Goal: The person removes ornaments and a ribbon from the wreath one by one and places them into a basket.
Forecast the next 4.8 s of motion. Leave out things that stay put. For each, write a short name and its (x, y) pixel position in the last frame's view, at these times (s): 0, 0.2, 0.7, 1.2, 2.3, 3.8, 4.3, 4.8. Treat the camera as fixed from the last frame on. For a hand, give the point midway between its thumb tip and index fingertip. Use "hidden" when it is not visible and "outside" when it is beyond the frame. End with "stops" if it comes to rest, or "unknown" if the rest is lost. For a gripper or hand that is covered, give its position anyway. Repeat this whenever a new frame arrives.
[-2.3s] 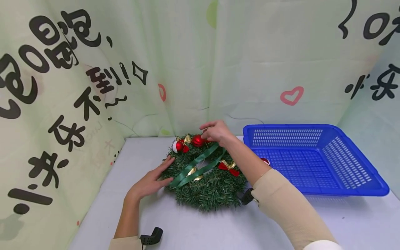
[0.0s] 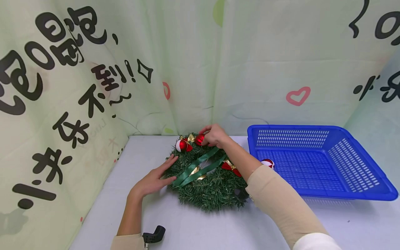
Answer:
red ribbed ball ornament: (201, 140) (201, 140) (201, 140) (202, 140) (202, 138) (223, 143) (240, 145) (259, 145)
right hand: (205, 139) (206, 139) (206, 139) (207, 139) (207, 137) (229, 142) (247, 143) (264, 143)

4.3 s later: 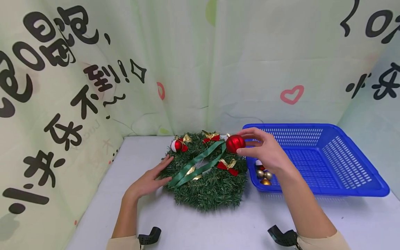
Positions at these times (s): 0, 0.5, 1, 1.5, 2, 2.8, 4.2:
red ribbed ball ornament: (235, 144) (253, 144) (263, 145) (266, 146) (269, 146) (272, 148) (278, 164)
right hand: (241, 143) (259, 143) (269, 142) (272, 142) (275, 143) (277, 145) (280, 162)

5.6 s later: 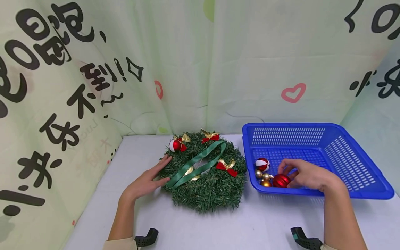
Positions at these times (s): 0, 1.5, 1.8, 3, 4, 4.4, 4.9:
right hand: (288, 180) (280, 170) (278, 161) (261, 148) (211, 147) (197, 142) (187, 140)

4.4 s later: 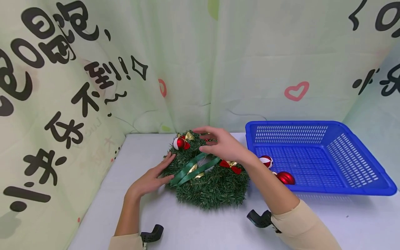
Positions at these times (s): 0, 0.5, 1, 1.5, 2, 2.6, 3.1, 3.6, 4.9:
right hand: (201, 140) (191, 138) (185, 138) (186, 139) (184, 141) (182, 144) (182, 144) (181, 144) (189, 141)

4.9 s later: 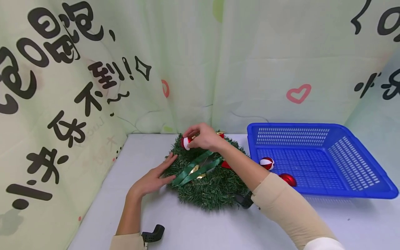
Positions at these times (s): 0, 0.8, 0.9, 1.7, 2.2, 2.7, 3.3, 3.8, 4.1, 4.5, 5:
red and white ball ornament: (187, 143) (202, 143) (206, 144) (231, 144) (252, 145) (269, 149) (276, 160) (274, 164) (273, 167) (272, 170) (268, 173)
right hand: (191, 141) (208, 142) (212, 142) (237, 141) (258, 142) (274, 146) (279, 155) (276, 161) (274, 164) stops

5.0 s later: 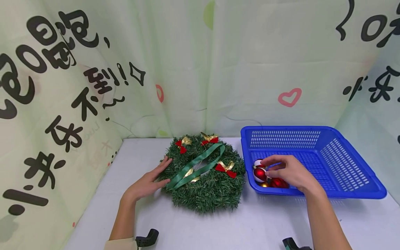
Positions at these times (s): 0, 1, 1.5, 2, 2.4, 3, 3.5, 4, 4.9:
right hand: (266, 168) (268, 159) (268, 151) (258, 149) (244, 145) (225, 140) (222, 138) (222, 143) (220, 148)

